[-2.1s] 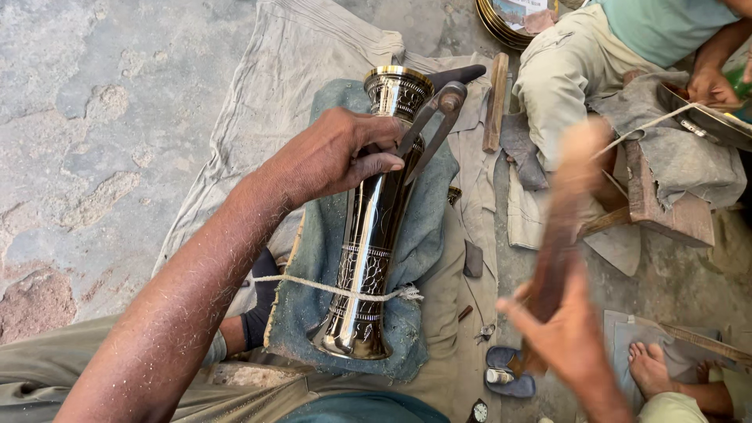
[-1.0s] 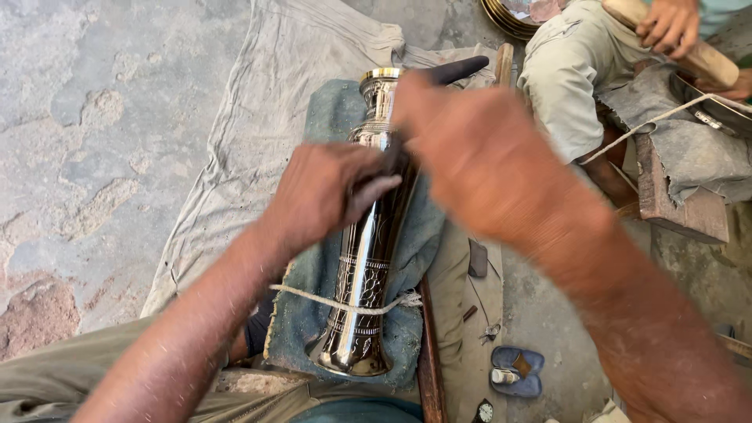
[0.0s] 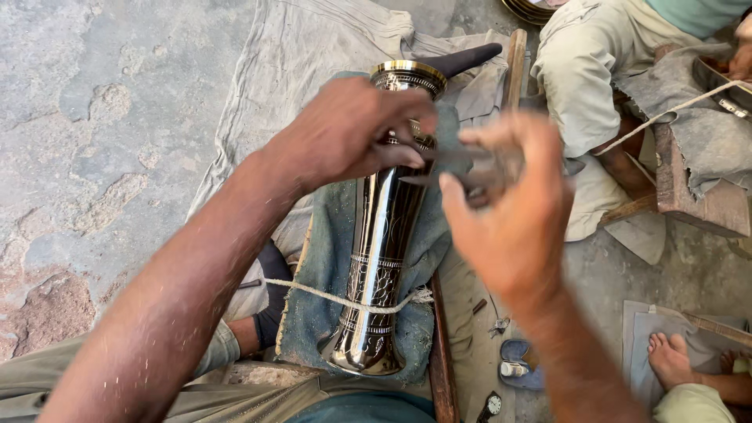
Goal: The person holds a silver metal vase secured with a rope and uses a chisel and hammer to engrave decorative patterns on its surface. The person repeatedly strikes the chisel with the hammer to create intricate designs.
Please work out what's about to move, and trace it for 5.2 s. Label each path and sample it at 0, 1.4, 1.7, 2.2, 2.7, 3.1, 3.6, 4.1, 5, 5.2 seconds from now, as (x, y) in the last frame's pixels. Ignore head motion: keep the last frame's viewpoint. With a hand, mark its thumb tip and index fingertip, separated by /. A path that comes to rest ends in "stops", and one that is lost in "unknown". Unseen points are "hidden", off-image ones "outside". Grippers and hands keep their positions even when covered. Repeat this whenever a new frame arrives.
engraved shiny metal vase: (385, 220) (363, 217) (372, 221) (375, 232) stops
dark steel divider compass: (458, 168) (541, 217) (524, 192) (380, 146) (404, 159) (422, 169) (446, 181) (403, 166) (429, 171) (432, 159)
left hand: (414, 160)/(420, 125) (401, 366)/(388, 345) (420, 406)/(406, 398) (381, 195)/(378, 172) (368, 200)/(355, 193) (378, 195)/(371, 177) (414, 190)/(416, 169) (332, 103)/(350, 95) (402, 192)/(399, 169) (402, 189)/(391, 166)
right hand: (439, 161)/(483, 110) (549, 219)/(596, 212) (523, 186)/(575, 178) (358, 173)/(378, 121) (335, 199)/(313, 150) (361, 176)/(373, 153) (451, 207)/(441, 153) (388, 166)/(408, 155) (434, 197)/(417, 122) (470, 317)/(475, 275)

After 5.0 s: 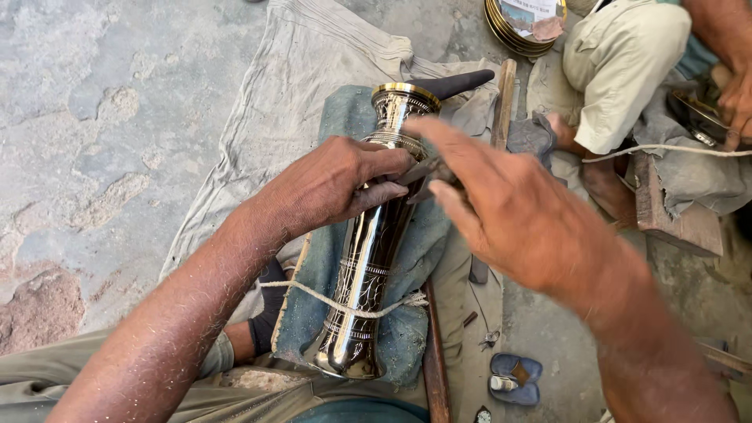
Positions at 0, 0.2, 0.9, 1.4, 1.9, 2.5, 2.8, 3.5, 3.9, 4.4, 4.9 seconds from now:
dark steel divider compass: (430, 174) (433, 165) (427, 156) (427, 153) (418, 150) (443, 209) (387, 166) (343, 206) (441, 178) (379, 183) (396, 143)
dark brown wooden mallet stick: (434, 356) (434, 356) (571, 194) (596, 176) (434, 354) stops
left hand: (404, 194)/(402, 172) (404, 191)/(394, 170) (399, 188)/(396, 168) (401, 187)/(404, 162) (397, 187)/(385, 169) (395, 189)/(422, 181) (387, 192)/(384, 169) (374, 215)/(356, 199) (407, 176)/(411, 148) (409, 221)/(412, 197) (431, 183)/(413, 180)
right hand: (434, 197)/(421, 128) (463, 322)/(468, 282) (537, 287)/(596, 196) (555, 267)/(625, 192) (464, 304)/(472, 268) (433, 226)/(450, 187) (395, 127)/(394, 109) (352, 182)/(349, 180) (422, 167)/(454, 128) (410, 168)/(413, 148) (397, 159)/(421, 125)

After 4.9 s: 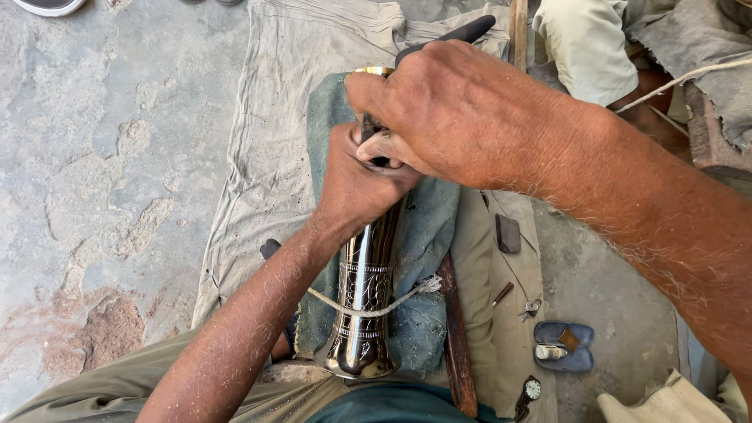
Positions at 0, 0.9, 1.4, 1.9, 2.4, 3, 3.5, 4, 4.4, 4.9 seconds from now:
engraved shiny metal vase: (371, 229) (371, 229) (371, 229) (371, 229) (371, 229) (371, 229) (371, 229) (366, 211) (367, 215) (386, 216)
dark steel divider compass: (371, 132) (362, 136) (409, 137) (354, 170) (371, 172) (325, 191) (412, 183) (522, 262) (489, 284) (462, 242)
left hand: (422, 165)/(402, 166) (419, 161)/(406, 157) (385, 172)/(389, 145) (377, 186)/(365, 170) (375, 198)/(353, 162) (370, 197)/(349, 184) (396, 168)/(414, 133) (388, 361)/(385, 346) (395, 364)/(383, 352) (411, 253)/(413, 222)
right hand: (370, 152)/(387, 110) (365, 156)/(384, 112) (398, 148)/(399, 113) (356, 148)/(343, 137) (382, 156)/(339, 162) (327, 172)/(329, 172) (407, 191)/(423, 158) (538, 266)/(555, 258) (505, 293)/(523, 279) (467, 238)/(489, 208)

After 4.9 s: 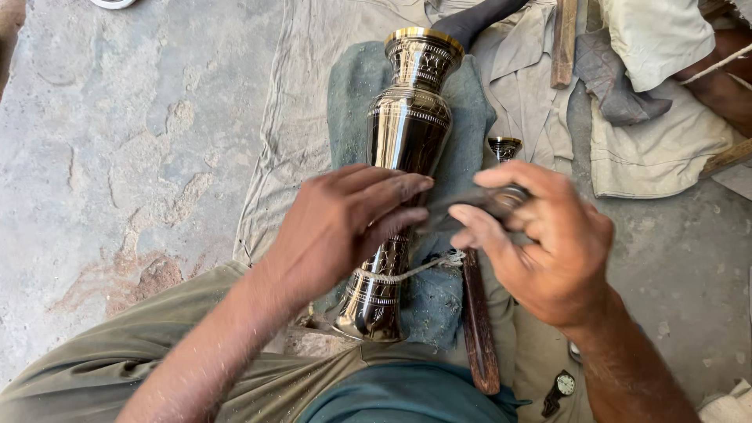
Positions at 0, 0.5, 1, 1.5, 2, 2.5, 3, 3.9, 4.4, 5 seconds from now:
dark steel divider compass: (472, 206) (444, 185) (444, 181) (442, 190) (433, 163) (431, 165) (433, 173) (414, 216) (383, 204) (525, 256)
left hand: (420, 218)/(423, 186) (413, 210)/(422, 181) (410, 212)/(418, 182) (412, 213)/(419, 189) (464, 207)/(447, 196) (446, 202)/(433, 200) (401, 206)/(406, 180) (390, 233)/(391, 210) (404, 221)/(384, 170) (434, 330)/(426, 311)
right hand: (480, 202)/(503, 168) (430, 189)/(448, 144) (432, 191)/(450, 144) (425, 202)/(435, 155) (421, 183)/(427, 148) (419, 185)/(430, 151) (429, 183)/(441, 149) (422, 237)/(434, 244) (395, 190)/(373, 188) (523, 268)/(566, 260)

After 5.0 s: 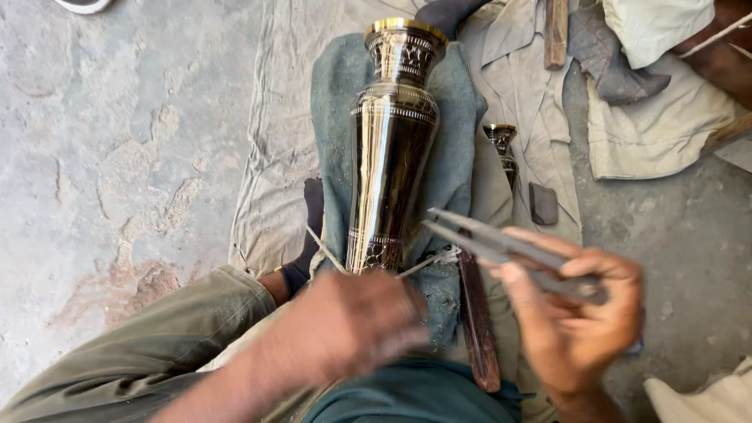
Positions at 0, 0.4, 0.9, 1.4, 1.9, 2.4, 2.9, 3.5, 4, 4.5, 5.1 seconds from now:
engraved shiny metal vase: (388, 182) (393, 180) (364, 183) (364, 183) (364, 183) (364, 183) (364, 183) (364, 183) (364, 183) (364, 183) (373, 173)
dark steel divider compass: (517, 253) (512, 258) (444, 199) (401, 172) (403, 176) (407, 165) (407, 165) (405, 162) (356, 187) (352, 168) (526, 185)
left hand: (427, 332)/(419, 314) (400, 346)/(416, 335) (373, 248)/(370, 223) (377, 204)/(381, 166) (375, 209)/(384, 177) (375, 203)/(382, 168) (375, 205)/(378, 178) (375, 207)/(370, 193) (353, 212)/(345, 178) (352, 193)/(327, 145) (429, 353)/(418, 337)
right hand: (516, 265)/(559, 256) (522, 270)/(561, 251) (451, 188)/(465, 162) (381, 182)/(389, 135) (384, 190)/(395, 141) (388, 180)/(398, 133) (393, 184)/(403, 137) (398, 161)/(394, 145) (382, 200)/(363, 205) (354, 165)/(310, 147) (563, 190)/(568, 187)

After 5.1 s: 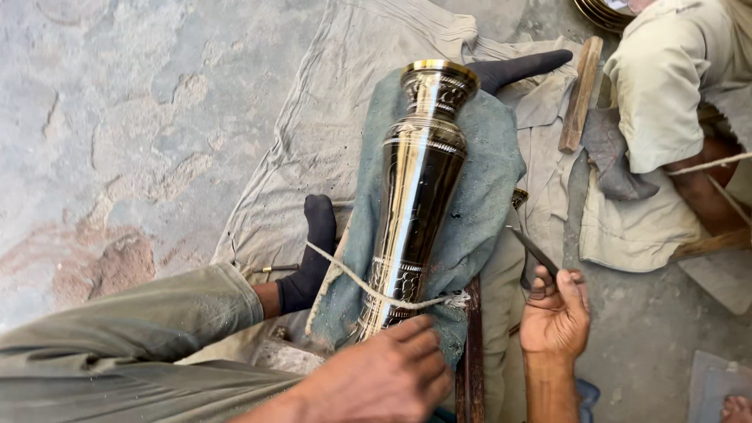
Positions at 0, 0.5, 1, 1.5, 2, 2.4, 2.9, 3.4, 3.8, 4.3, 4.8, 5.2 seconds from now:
engraved shiny metal vase: (412, 206) (464, 223) (456, 227) stops
dark steel divider compass: (536, 253) (534, 268) (565, 277) (528, 256) (528, 257) (522, 259) (518, 238) (507, 234) (510, 223) (518, 261) (491, 236) (479, 255)
left hand: (430, 397)/(421, 378) (412, 392)/(404, 384) (459, 285)/(466, 259) (474, 261)/(492, 237) (469, 260)/(488, 235) (466, 261)/(479, 244) (506, 319)/(486, 280) (498, 263)/(482, 259) (503, 271)/(496, 260) (462, 250)/(495, 237) (455, 249)/(458, 231) (445, 257)/(453, 232)
right hand: (569, 266)/(574, 265) (555, 278)/(553, 269) (577, 268)/(610, 253) (512, 255)/(542, 235) (515, 260)/(544, 237) (520, 275)/(536, 244) (511, 247)/(524, 233) (507, 245)/(526, 233) (504, 239)/(528, 229) (515, 268)/(530, 237) (519, 250)/(525, 220) (508, 280)/(487, 259)

